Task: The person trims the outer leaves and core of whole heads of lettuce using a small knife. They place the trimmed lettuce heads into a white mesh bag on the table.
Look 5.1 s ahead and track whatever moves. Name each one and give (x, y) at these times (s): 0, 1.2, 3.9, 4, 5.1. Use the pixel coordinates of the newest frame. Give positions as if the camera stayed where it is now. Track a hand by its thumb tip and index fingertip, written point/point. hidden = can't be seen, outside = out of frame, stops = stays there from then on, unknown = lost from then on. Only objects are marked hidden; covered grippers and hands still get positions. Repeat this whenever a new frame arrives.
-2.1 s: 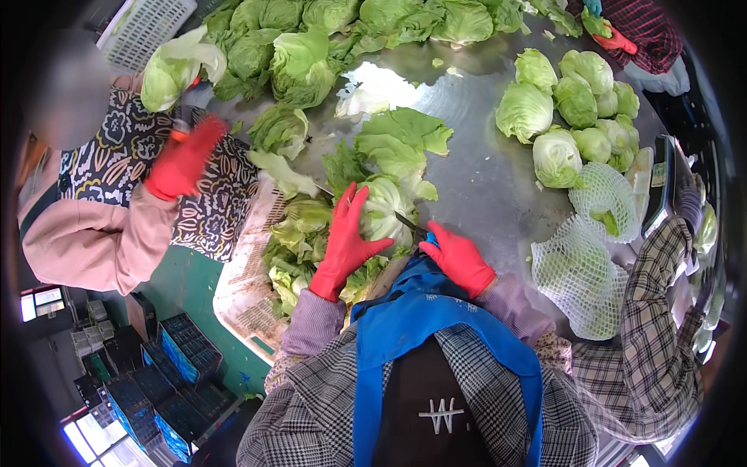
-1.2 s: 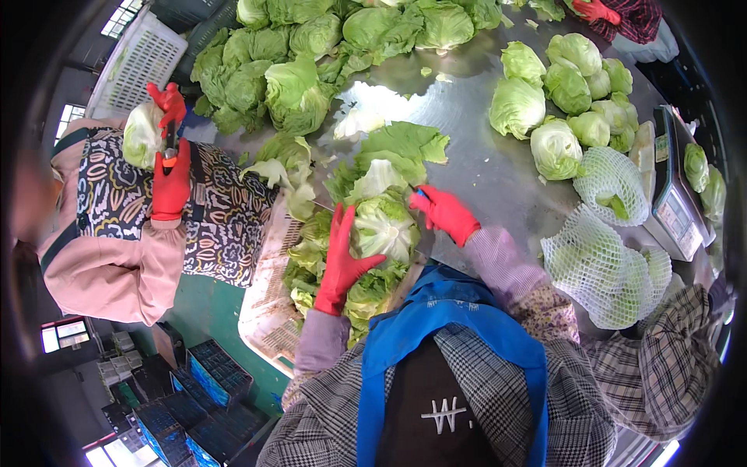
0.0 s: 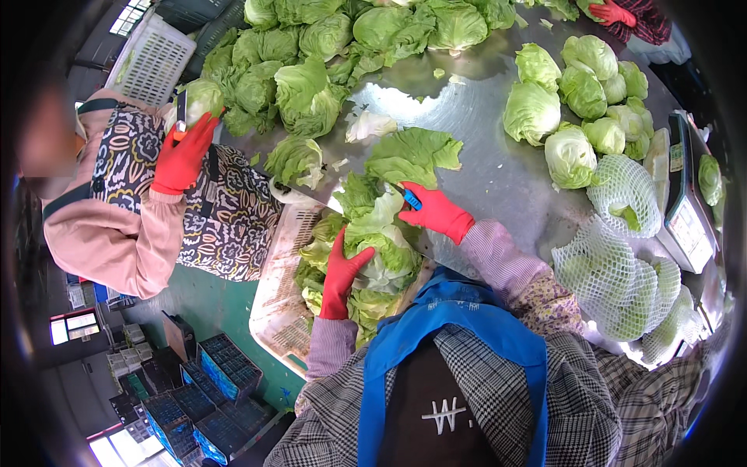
small knife with blue handle: (406, 194) (450, 198) (421, 215) (422, 212) (393, 199)
head of lettuce: (382, 249) (379, 240) (315, 217) (311, 217) (356, 242)
left hand: (372, 250)/(349, 228) (330, 258)/(330, 216) (296, 253)/(290, 230) (287, 252)/(288, 229) (319, 267)/(323, 227)
right hand: (398, 221)/(400, 185) (431, 213)/(440, 182) (417, 229)/(418, 202) (411, 234)/(411, 202) (383, 218)/(387, 164)

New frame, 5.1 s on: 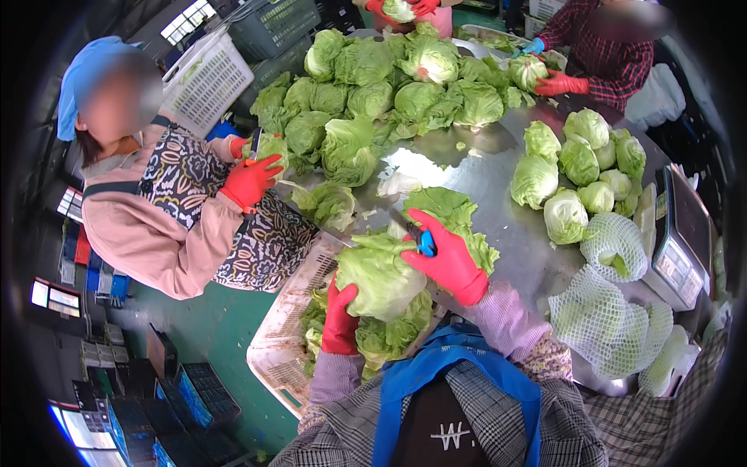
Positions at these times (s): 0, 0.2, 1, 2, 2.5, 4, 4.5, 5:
small knife with blue handle: (420, 237) (451, 223) (469, 258) (470, 312) (469, 305) (446, 282) (455, 229) (448, 249)
head of lettuce: (381, 276) (370, 279) (387, 268) (538, 165) (529, 179) stops
head of lettuce: (419, 102) (419, 102) (419, 102) (419, 102) (419, 102) (453, 189) (412, 248) (402, 252)
left hand: (349, 287)/(354, 259) (325, 283)/(342, 266) (333, 272)/(366, 251) (542, 142)/(538, 138) (515, 145)/(501, 139) (451, 219)/(460, 175) (414, 300)/(404, 265) (378, 262)/(370, 246)
right hand: (411, 251)/(419, 209) (437, 235)/(444, 214) (448, 276)/(445, 247) (469, 323)/(470, 301) (466, 317)/(464, 296) (444, 291)/(436, 270) (449, 242)/(449, 227) (434, 264)/(436, 241)

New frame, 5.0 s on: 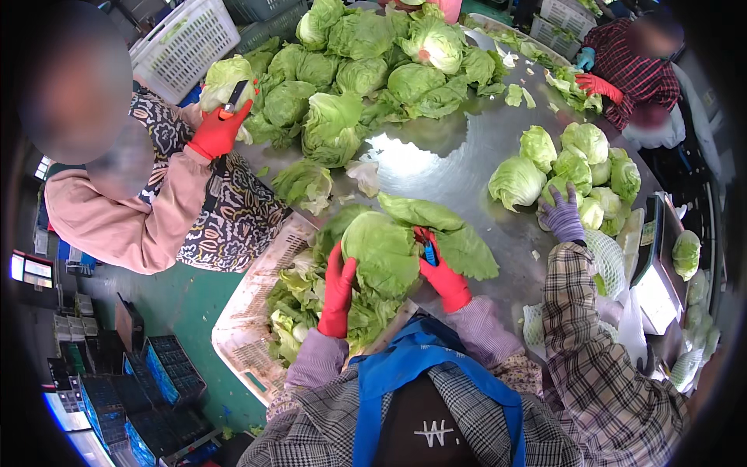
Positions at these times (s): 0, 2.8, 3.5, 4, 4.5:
small knife with blue handle: (428, 249) (422, 267) (426, 259) (419, 211) (415, 297)
head of lettuce: (381, 251) (384, 261) (377, 261) (391, 274) (372, 270)
large green lettuce leaf: (453, 236) (458, 232) (473, 225) (482, 222) (482, 222)
left hand: (354, 260)/(345, 239) (381, 277)/(352, 247) (375, 275)/(343, 245) (389, 301)/(361, 258) (381, 292)/(340, 265)
right hand: (412, 264)/(417, 238) (413, 283)/(424, 254) (412, 271)/(420, 250) (417, 231)/(425, 211) (409, 305)/(415, 284)

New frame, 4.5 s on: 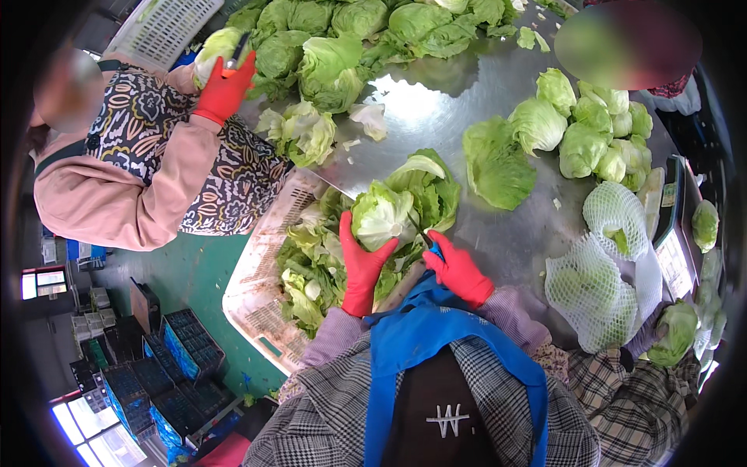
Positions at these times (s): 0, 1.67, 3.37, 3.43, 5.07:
small knife with blue handle: (431, 245) (442, 219) (399, 246) (409, 236) (436, 219)
head of lettuce: (383, 217) (363, 245) (352, 256) (352, 256) (336, 239)
left hand: (394, 241)/(348, 214) (324, 247)/(341, 230) (312, 258)/(328, 239) (312, 258)/(328, 239) (297, 254)/(319, 226)
right hand: (425, 255)/(431, 232) (434, 226)/(428, 224) (391, 270)/(391, 219) (399, 258)/(401, 210) (415, 242)/(426, 199)

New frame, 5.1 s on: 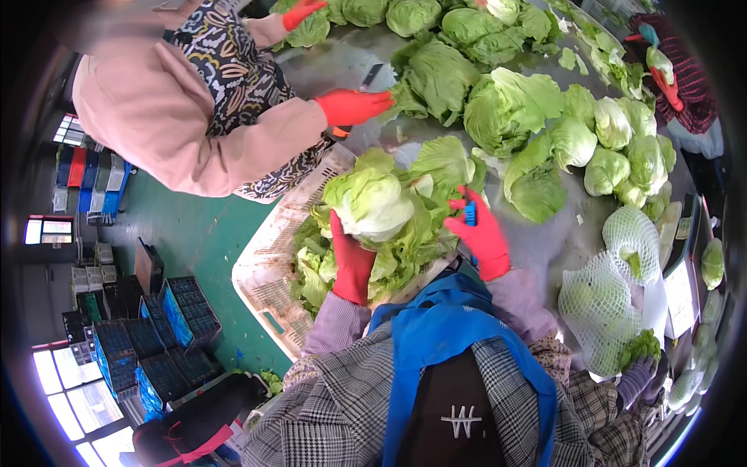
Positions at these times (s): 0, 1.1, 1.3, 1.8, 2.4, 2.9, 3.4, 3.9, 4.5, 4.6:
small knife with blue handle: (469, 205) (457, 231) (450, 236) (452, 232) (445, 221) (440, 215) (447, 197) (434, 197) (435, 188) (449, 183)
head of lettuce: (372, 205) (408, 211) (413, 212) (413, 215) (408, 211) (407, 212) (409, 212) (411, 217) (392, 205) (397, 209)
left hand: (332, 210)/(359, 192) (400, 212)/(388, 199) (409, 215)/(391, 200) (413, 214)/(388, 200) (402, 209)/(388, 201) (397, 206)/(383, 202) (398, 211)/(385, 203) (385, 213)/(390, 223) (364, 209)/(355, 191) (357, 212)/(358, 194)
right hand: (446, 223)/(462, 188) (450, 240)/(456, 214) (446, 242)/(456, 224) (444, 237)/(460, 214) (436, 231)/(452, 209) (432, 223)/(448, 203) (434, 207)/(452, 181) (425, 210)/(435, 180) (423, 202)/(435, 164) (438, 197)/(447, 158)

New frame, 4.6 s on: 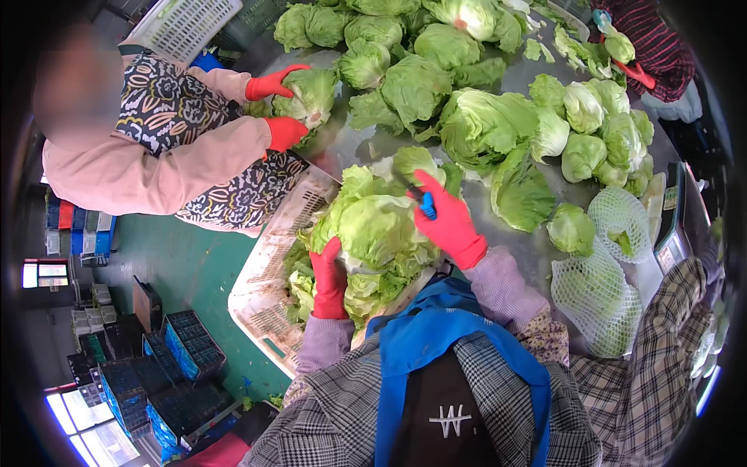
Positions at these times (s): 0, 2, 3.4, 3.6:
small knife with blue handle: (423, 198) (424, 210) (452, 188) (418, 220)
left hand: (334, 241)/(333, 219) (352, 234)/(327, 217) (340, 244)/(329, 219) unknown
right hand: (413, 214)/(418, 174) (404, 232)/(407, 190) (428, 205)/(436, 173) (398, 240)/(405, 192)

